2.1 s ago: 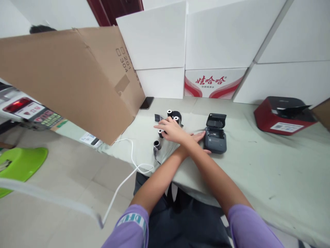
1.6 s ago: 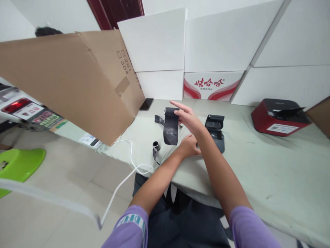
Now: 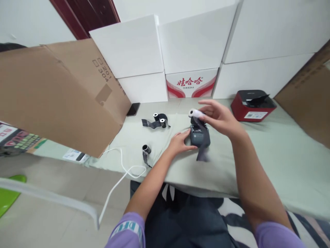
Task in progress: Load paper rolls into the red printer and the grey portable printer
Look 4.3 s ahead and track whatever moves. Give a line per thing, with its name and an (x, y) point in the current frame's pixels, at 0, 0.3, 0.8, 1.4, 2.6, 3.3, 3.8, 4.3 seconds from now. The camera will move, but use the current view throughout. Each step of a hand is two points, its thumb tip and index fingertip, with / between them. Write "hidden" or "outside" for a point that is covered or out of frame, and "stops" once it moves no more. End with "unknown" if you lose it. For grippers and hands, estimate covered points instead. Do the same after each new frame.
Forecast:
grey portable printer: (200, 136) (199, 136) (199, 136) (200, 137) (198, 134) (267, 135) (272, 139) (272, 139)
white paper roll with wide dark tail: (196, 114) (198, 127) (198, 129) hidden hidden hidden hidden hidden
left hand: (196, 148)/(192, 130) (196, 148)/(192, 129) (193, 148)/(192, 129) (194, 147)/(194, 128) (192, 136)/(193, 135) (193, 136)/(194, 136) (200, 133)/(203, 133) (255, 106)/(248, 105)
right hand: (199, 119)/(196, 108) (200, 127)/(198, 125) (202, 120)/(206, 115) (203, 128)/(202, 122) (193, 138)/(212, 119) (256, 140)/(302, 124) (300, 129)/(308, 110) (253, 116)/(260, 101)

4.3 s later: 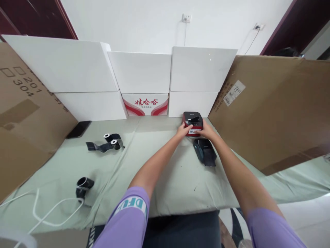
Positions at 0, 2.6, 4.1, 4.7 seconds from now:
red printer: (193, 123) (152, 143) stops
left hand: (193, 125)/(190, 123) (139, 145)/(141, 137) stops
right hand: (194, 132)/(198, 120) (154, 157)/(161, 143) stops

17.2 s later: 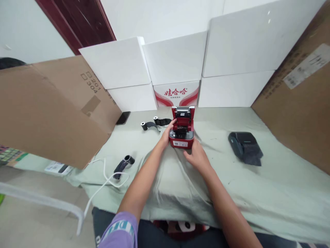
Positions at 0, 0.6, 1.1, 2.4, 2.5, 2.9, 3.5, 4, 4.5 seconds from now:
grey portable printer: (244, 147) (244, 147) (244, 147) (244, 147) (244, 147) (244, 147) (244, 147) (229, 142) (187, 141)
red printer: (182, 134) (179, 134) (179, 133) (179, 133) (181, 134) (201, 126) (230, 115) (227, 118) (227, 118)
left hand: (173, 124)/(178, 119) (182, 142)/(182, 139) (179, 143)/(181, 135) (168, 129)/(171, 128) (171, 131)/(174, 127) (198, 139)/(191, 120) (234, 123)/(223, 111) (186, 143)/(189, 136) (177, 141)/(179, 132)
right hand: (185, 150)/(187, 134) (192, 123)/(194, 116) (190, 105)/(185, 110) (179, 143)/(188, 124) (180, 144)/(189, 124) (204, 138)/(205, 114) (233, 122)/(235, 110) (220, 144)/(235, 128) (181, 135)/(196, 124)

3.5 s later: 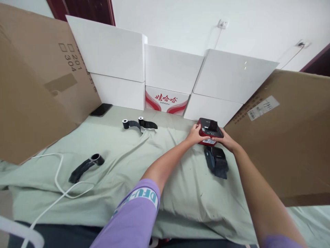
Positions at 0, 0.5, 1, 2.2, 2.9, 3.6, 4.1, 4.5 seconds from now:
grey portable printer: (216, 161) (205, 155) (169, 148) (168, 148) (169, 148) (170, 148) (170, 145) (170, 145)
white paper roll with wide dark tail: hidden hidden hidden hidden (169, 140) (170, 141) (165, 116) (118, 121)
left hand: (211, 138)/(204, 126) (168, 150)/(171, 143) (159, 146)/(163, 137) (156, 147)/(164, 143) stops
right hand: (211, 138)/(213, 127) (197, 155)/(212, 143) (165, 140)/(180, 133) (181, 139)/(179, 137) (180, 136)/(178, 132) (169, 143)/(170, 140) (162, 121)/(166, 113) (117, 126)/(116, 119)

